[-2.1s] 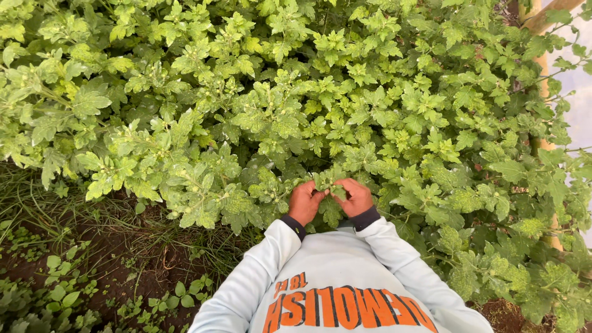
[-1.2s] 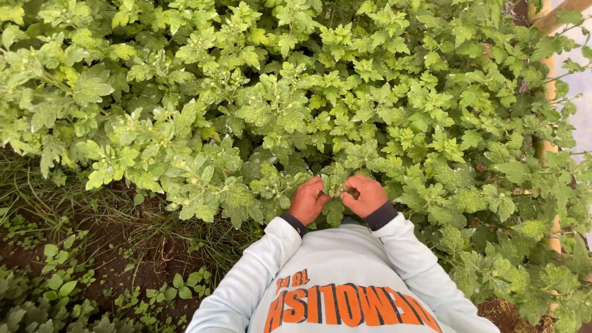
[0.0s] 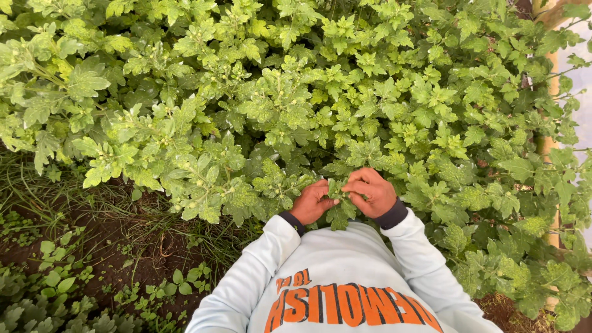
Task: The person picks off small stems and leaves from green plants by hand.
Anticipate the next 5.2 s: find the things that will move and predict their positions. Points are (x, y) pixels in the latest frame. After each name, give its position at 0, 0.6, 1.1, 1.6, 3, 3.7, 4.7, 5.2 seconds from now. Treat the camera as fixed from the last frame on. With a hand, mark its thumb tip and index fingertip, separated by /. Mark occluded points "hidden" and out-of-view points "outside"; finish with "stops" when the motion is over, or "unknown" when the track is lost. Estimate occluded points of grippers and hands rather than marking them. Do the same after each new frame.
leafy green plant stem: (338, 191) (334, 178) (334, 180) (334, 177) (346, 175) (332, 169) (306, 191) (305, 196)
left hand: (340, 203)/(328, 207) (333, 194)/(324, 198) (338, 196)/(335, 196) (335, 191)/(334, 191) (333, 200)/(333, 199) (331, 180)/(329, 180) (306, 206)/(310, 209) (297, 218)/(302, 220)
right hand: (351, 194)/(343, 193) (346, 200)/(349, 199) (341, 196)/(339, 182) (341, 200)/(340, 199) (342, 196)/(348, 198) (337, 195)/(334, 193) (318, 212)/(322, 219) (316, 216)/(318, 217)

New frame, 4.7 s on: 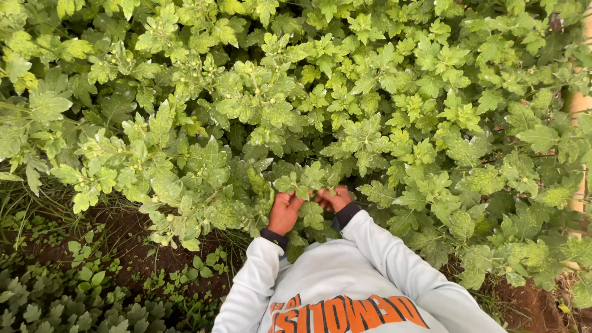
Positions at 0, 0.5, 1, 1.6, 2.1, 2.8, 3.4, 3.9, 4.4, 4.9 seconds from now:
leafy green plant stem: (305, 181) (306, 186) (311, 189) (328, 180) (328, 185) (326, 181) (352, 195) hidden hidden hidden
leafy plant stem with small buds: (273, 198) (273, 198) (273, 198) (273, 198) (273, 198) (273, 198) (273, 198) (273, 198) (292, 197) (290, 198)
left hand: (305, 201)/(310, 204) (299, 210)/(304, 211) (311, 214)/(314, 213) (320, 256)/(315, 234) (317, 256)/(306, 237) (320, 222)/(319, 214) (358, 227)/(352, 211) (285, 225)/(274, 216) (298, 216)/(298, 215) (296, 217)/(297, 215)
right hand: (321, 199)/(326, 206) (319, 206)/(320, 206) (329, 196)/(336, 200) (345, 213)/(350, 215) (327, 223)/(321, 216) (332, 197)/(329, 191) (327, 208)/(324, 204) (301, 206)/(293, 188) (308, 194)/(310, 191) (312, 181)/(316, 174)

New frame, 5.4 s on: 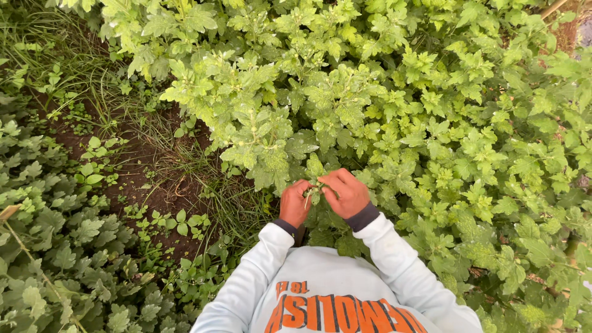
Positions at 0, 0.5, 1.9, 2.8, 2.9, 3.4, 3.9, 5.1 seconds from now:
leafy plant stem with small buds: (315, 185) (314, 184) (313, 183) (311, 172) (312, 171) (304, 177) (289, 182) (293, 202)
left hand: (312, 199)/(315, 195) (314, 199)/(315, 194) (312, 199)/(316, 189) (310, 184)/(308, 183) (312, 186)/(308, 184) (290, 179)/(290, 181) (279, 184)/(283, 185) (287, 213)/(290, 204)
right hand: (325, 191)/(321, 184) (334, 194)/(333, 198) (324, 192)/(316, 181) (306, 207)/(313, 202) (307, 203)/(316, 202) (317, 195)/(313, 199) (298, 186)/(293, 177) (312, 198)/(316, 207)

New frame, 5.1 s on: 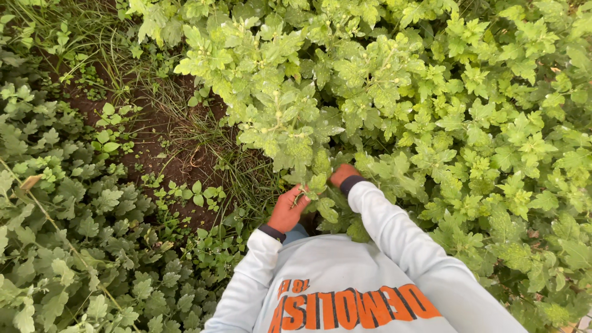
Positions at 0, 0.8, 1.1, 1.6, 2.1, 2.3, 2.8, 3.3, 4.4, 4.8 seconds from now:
leafy plant stem with small buds: (314, 185) (298, 185) (296, 185) (296, 183) (308, 184) (309, 186) (315, 181) (338, 157) (338, 157) hidden
tall leafy plant stem with buds: (280, 125) (280, 125) (280, 125) (280, 125) (280, 125) (280, 125) (280, 125) (280, 125) (280, 125) (278, 107)
left hand: (310, 199)/(313, 190) (292, 198)/(297, 191) (294, 199)/(298, 192) (291, 198)/(295, 193) (301, 196)/(304, 190) (303, 197)/(306, 194) (311, 194)/(310, 188) (307, 211)/(307, 223) (261, 131)/(260, 131) (255, 134)/(257, 118)
right hand: (334, 181)/(337, 190) (329, 181)/(330, 187) (324, 173)/(328, 180) (337, 165)/(338, 164) (322, 187)/(335, 178) (325, 185)/(331, 183) (341, 169)/(341, 164) (367, 228)/(372, 227) (363, 165)/(366, 162) (284, 129)/(288, 131)

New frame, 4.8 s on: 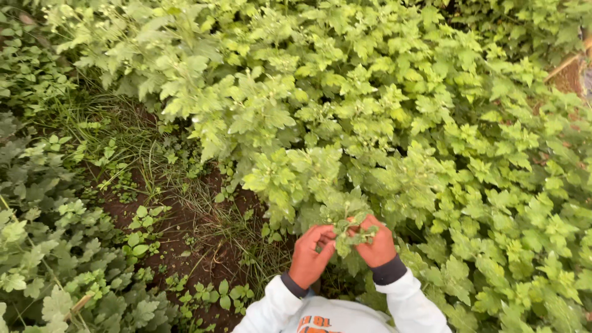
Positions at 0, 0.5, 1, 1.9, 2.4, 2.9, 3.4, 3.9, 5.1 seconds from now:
tall leafy plant stem with buds: (348, 220) (354, 224) (354, 212) (366, 215) (371, 217) (353, 210) (328, 184) (358, 189) (332, 238)
bunch of small green sprigs: hidden hidden (382, 223) (406, 241) (397, 229) (374, 211) (391, 226) hidden hidden
left hand: (335, 247)/(336, 233) (333, 260)/(348, 237) (351, 236)/(353, 231) (354, 226)/(356, 225) (364, 234)/(368, 231) (360, 223)/(362, 219) (333, 202)/(332, 200) (366, 199)/(364, 197) (336, 258)/(335, 261)
right hand: (353, 238)/(357, 239) (357, 244)/(359, 247) (362, 232)/(359, 237) (374, 238)/(387, 252) (376, 227)/(376, 231) (360, 224)/(366, 215) (379, 242)/(387, 238) (356, 226)/(363, 230) (339, 238)/(336, 228)

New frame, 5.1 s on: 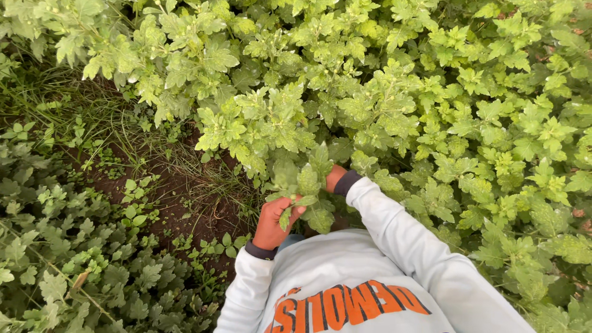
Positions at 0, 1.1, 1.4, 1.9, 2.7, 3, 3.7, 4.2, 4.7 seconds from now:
tall leafy plant stem with buds: (303, 185) (298, 192) (300, 192) (289, 184) (301, 195) (307, 188) (306, 192) (306, 196) (314, 193)
left hand: (301, 208)/(301, 210) (285, 216)/(288, 208) (288, 219)/(289, 211) (279, 205)/(283, 199) (292, 215)/(292, 207) (299, 208)/(300, 202) (300, 217)/(299, 208) (301, 220)/(300, 213) (316, 213)/(311, 204)
right hand: (317, 182)/(314, 172) (317, 181)/(322, 180) (323, 181)/(326, 180) (350, 178)/(351, 180) (329, 181)/(331, 180) (345, 179)/(341, 182) (337, 178)/(337, 176) (333, 185)/(334, 184) (353, 197)/(354, 196)

